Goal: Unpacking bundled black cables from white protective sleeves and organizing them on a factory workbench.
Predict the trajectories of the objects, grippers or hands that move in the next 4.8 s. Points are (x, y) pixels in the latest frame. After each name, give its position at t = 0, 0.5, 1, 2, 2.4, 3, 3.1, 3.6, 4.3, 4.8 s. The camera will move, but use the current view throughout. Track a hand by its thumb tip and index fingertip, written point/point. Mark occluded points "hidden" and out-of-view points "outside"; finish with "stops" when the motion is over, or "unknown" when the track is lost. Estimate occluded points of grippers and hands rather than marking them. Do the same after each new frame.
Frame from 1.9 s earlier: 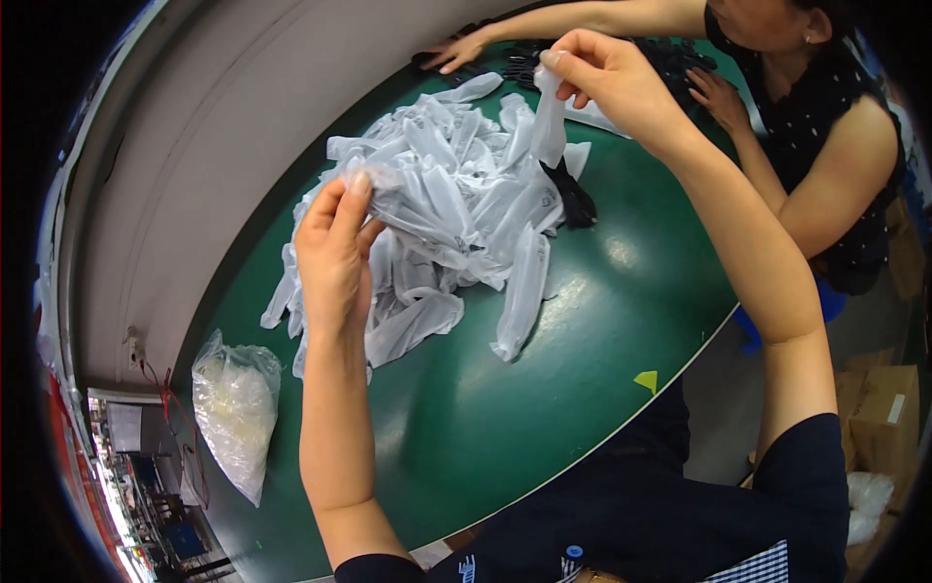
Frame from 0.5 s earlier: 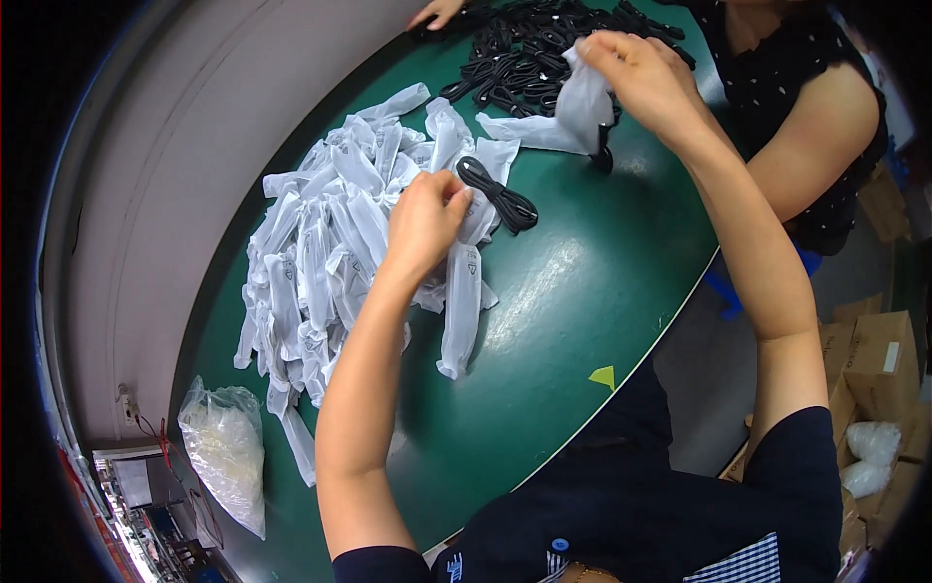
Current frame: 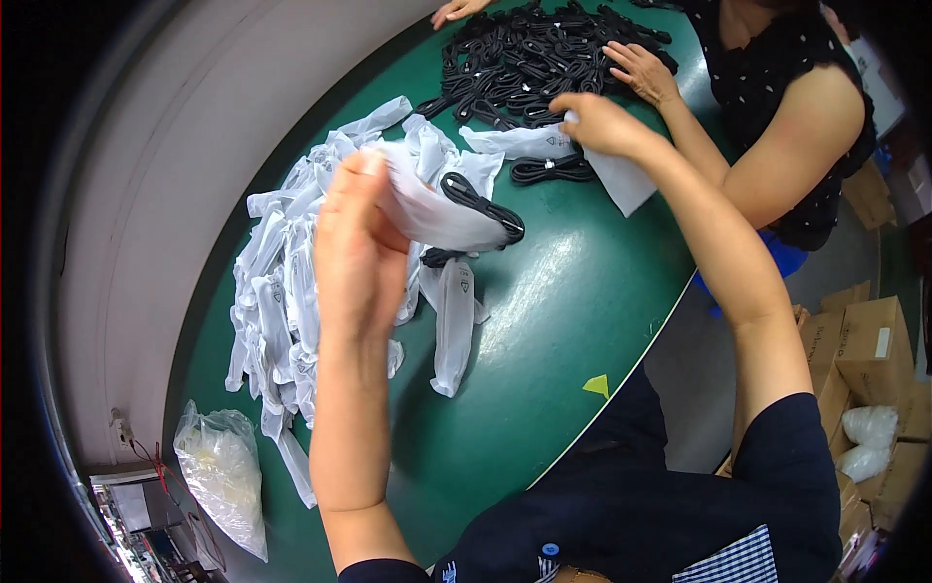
bunch of white sleeves: (437, 211) (465, 174) (475, 148) (359, 150) hidden hidden hidden (406, 166) (419, 234) (236, 446)
white protective sleeve: (619, 175) (607, 144) (574, 129) (588, 202) (604, 163) (566, 183) (549, 203) (563, 118) hidden hidden
white protective sleeve: (517, 141) (520, 111) (481, 83) hidden hidden hidden hidden hidden hidden hidden
bundled black cable: (484, 207) (484, 207) (484, 207) (484, 207) (471, 181) hidden hidden hidden hidden hidden
bundled black cable: (441, 257) (503, 265) stops
left hand: (374, 166)/(389, 161) (433, 131)/(440, 129) (434, 126)/(458, 127) (346, 90)/(353, 97) (435, 200)/(419, 194) (465, 174)/(447, 170) (462, 170)/(449, 168) (381, 92)/(397, 99) (393, 159)/(426, 167) (191, 438)/(183, 414)
right hand: (560, 129)/(555, 112) (528, 75)/(533, 71) (506, 34)/(507, 49) (503, 158)/(509, 142) (506, 178)/(507, 155) (480, 160)/(492, 146) (478, 166)/(488, 155) (526, 33)/(526, 38) (369, 102)/(335, 107) (468, 244)/(444, 234)

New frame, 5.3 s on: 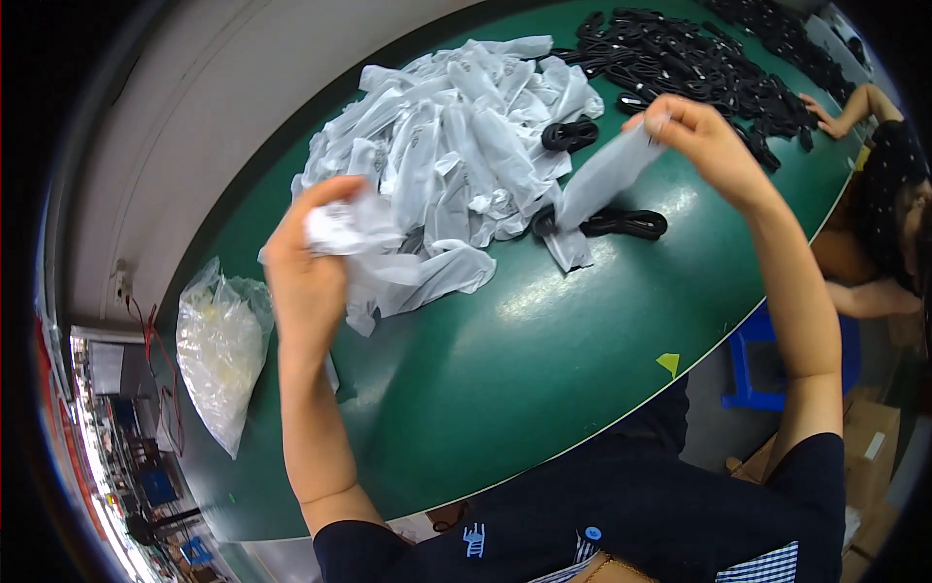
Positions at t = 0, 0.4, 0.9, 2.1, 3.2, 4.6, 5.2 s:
bunch of white sleeves: (357, 240) (466, 130) (459, 121) (535, 254) (655, 94) (458, 281) (466, 271)
white protective sleeve: (609, 172) (659, 97) (660, 105) hidden hidden hidden hidden
bundled black cable: (546, 222) (576, 193) (576, 193) hidden hidden hidden hidden
left hand: (340, 229)/(358, 186) (466, 108)/(468, 90) (471, 62)/(478, 74) (531, 252)/(537, 237) (644, 92)/(653, 70) (468, 273)/(463, 256) (553, 265)/(569, 251)
right hand: (645, 121)/(640, 132) (621, 33)/(625, 35) (595, 36)/(600, 41) (555, 74)/(563, 69) (679, 117)/(658, 114) (532, 116)/(534, 114) (508, 148)/(516, 143)

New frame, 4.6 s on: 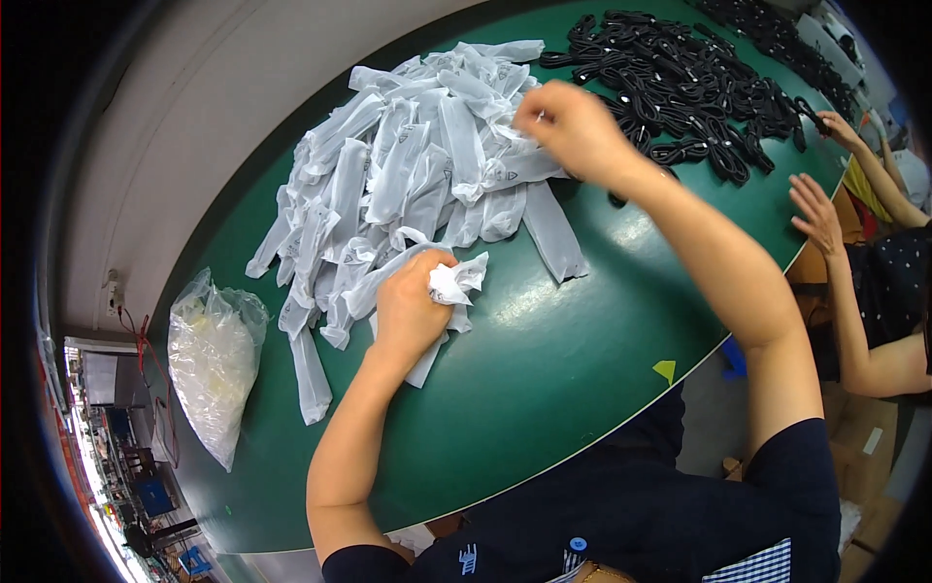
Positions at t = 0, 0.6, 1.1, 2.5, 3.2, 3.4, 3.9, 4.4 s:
bunch of white sleeves: (451, 291) (459, 281) (555, 123) (457, 218) (428, 141) (434, 123) (529, 165) (589, 102)
left hand: (461, 283)/(456, 266) (547, 274)/(564, 259) (562, 59)/(556, 64) (444, 212)/(441, 201) (455, 87)/(450, 84) (457, 48)/(451, 56) (571, 86)/(553, 72) (620, 48)/(610, 51)
right hand: (525, 122)/(527, 120) (501, 155)/(509, 150) (672, 22)/(660, 27) (659, 4)/(650, 5) (575, 48)/(579, 55) (612, 25)/(620, 39) (635, 2)/(624, 19) (637, 18)/(626, 32)

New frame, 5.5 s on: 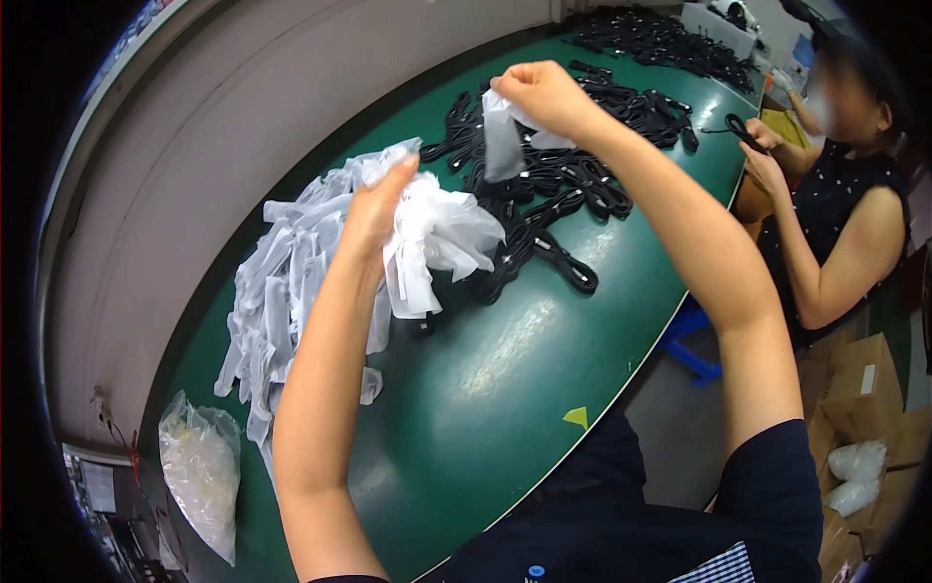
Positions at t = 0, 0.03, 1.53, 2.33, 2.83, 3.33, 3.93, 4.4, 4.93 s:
bunch of white sleeves: (434, 233) (427, 231) (418, 431) (420, 430) (423, 431) (421, 430) (391, 492) (382, 502) (398, 479)
left hand: (413, 160)/(419, 167) (410, 155)/(417, 163) (432, 448)/(415, 422) (431, 449)/(416, 422) (432, 450)/(416, 421) (429, 450)/(414, 423) (403, 474)/(392, 454) (383, 470)/(380, 437) (405, 465)/(409, 452)
right hand: (489, 84)/(499, 105) (480, 89)/(490, 109) (434, 69)/(433, 66) (446, 46)/(449, 50) (378, 198)/(379, 190) (405, 156)/(416, 149) (368, 459)/(380, 453) (322, 482)/(316, 464) (366, 288)/(344, 274)

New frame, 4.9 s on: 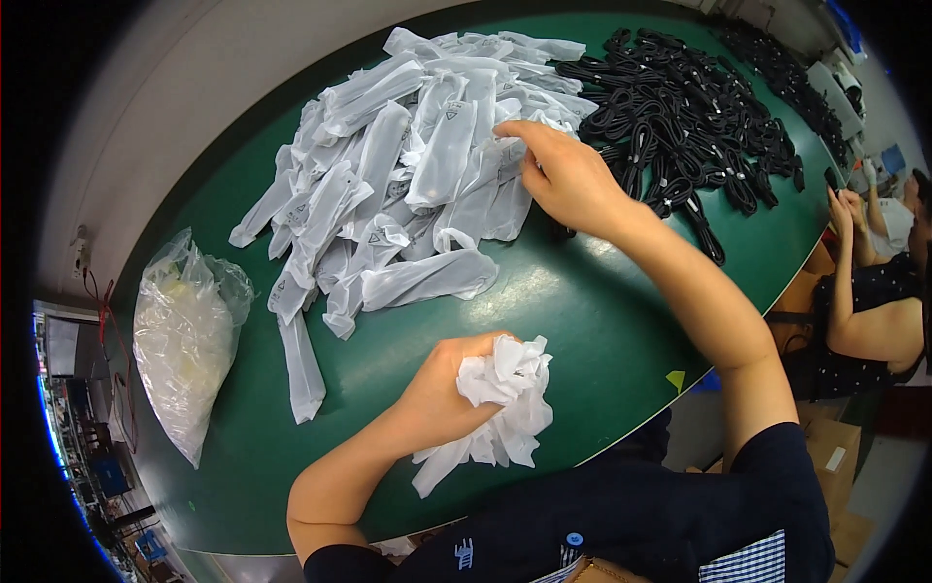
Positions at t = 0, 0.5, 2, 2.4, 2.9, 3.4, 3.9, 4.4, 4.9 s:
bunch of white sleeves: (502, 401) (481, 287) (390, 257) (528, 358) (535, 369) (326, 216) (426, 158) (435, 259) (326, 209)
bundled black cable: hidden hidden (484, 221) (452, 258) stops
left hand: (519, 386)/(527, 370) (475, 283)/(487, 228) (361, 198)/(367, 170) (556, 341)/(541, 234) (558, 353)/(542, 301) (345, 190)/(336, 153) (451, 112)/(443, 106) (434, 213)/(422, 177) (313, 181)/(301, 157)
right hand: (525, 162)/(503, 136) (611, 94)/(605, 92) (525, 242)/(526, 228) (633, 174)/(632, 165) (541, 263)/(517, 258) (581, 113)/(585, 111) (710, 38)/(706, 43) (485, 190)/(479, 197) (510, 75)/(516, 83)

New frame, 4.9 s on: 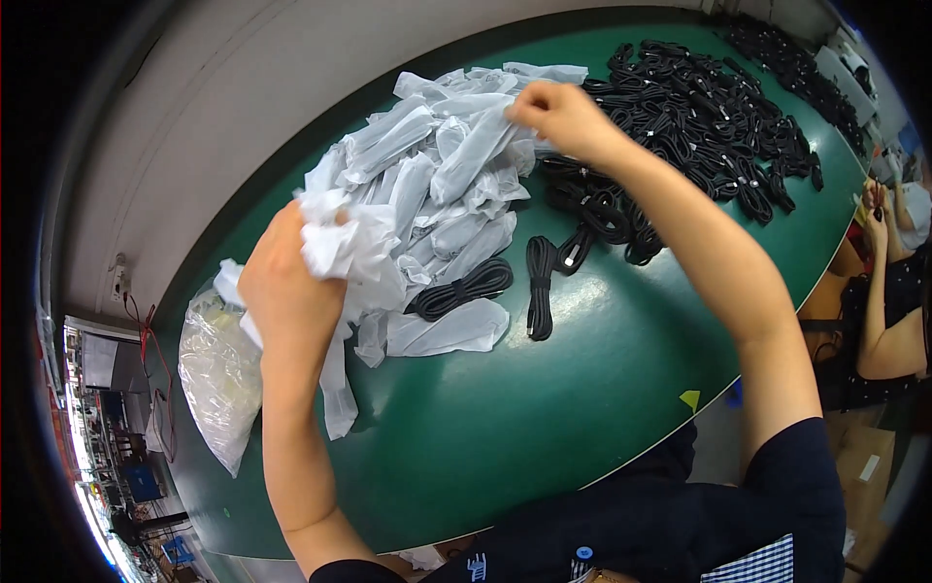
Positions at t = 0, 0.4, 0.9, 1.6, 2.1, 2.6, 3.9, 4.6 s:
bunch of white sleeves: (349, 255) (410, 206) (382, 212) (290, 266) (365, 222) (385, 217) (523, 226) outside
white protective sleeve: (473, 150) (627, 70) (586, 138) (577, 175) (631, 125) (611, 157) hidden hidden
left hand: (337, 231)/(324, 211) (412, 172)/(411, 156) (379, 167)/(380, 158) (222, 226)/(219, 208) (417, 184)/(420, 175) (428, 192)/(432, 185) (468, 135)/(446, 98) outside
right hand: (511, 112)/(520, 119) (608, 20)/(610, 30) (513, 72)/(520, 80) (500, 118)/(514, 118) (574, 56)/(585, 60) (536, 100)/(547, 103) (474, 91)/(469, 53) (384, 556)/(353, 551)

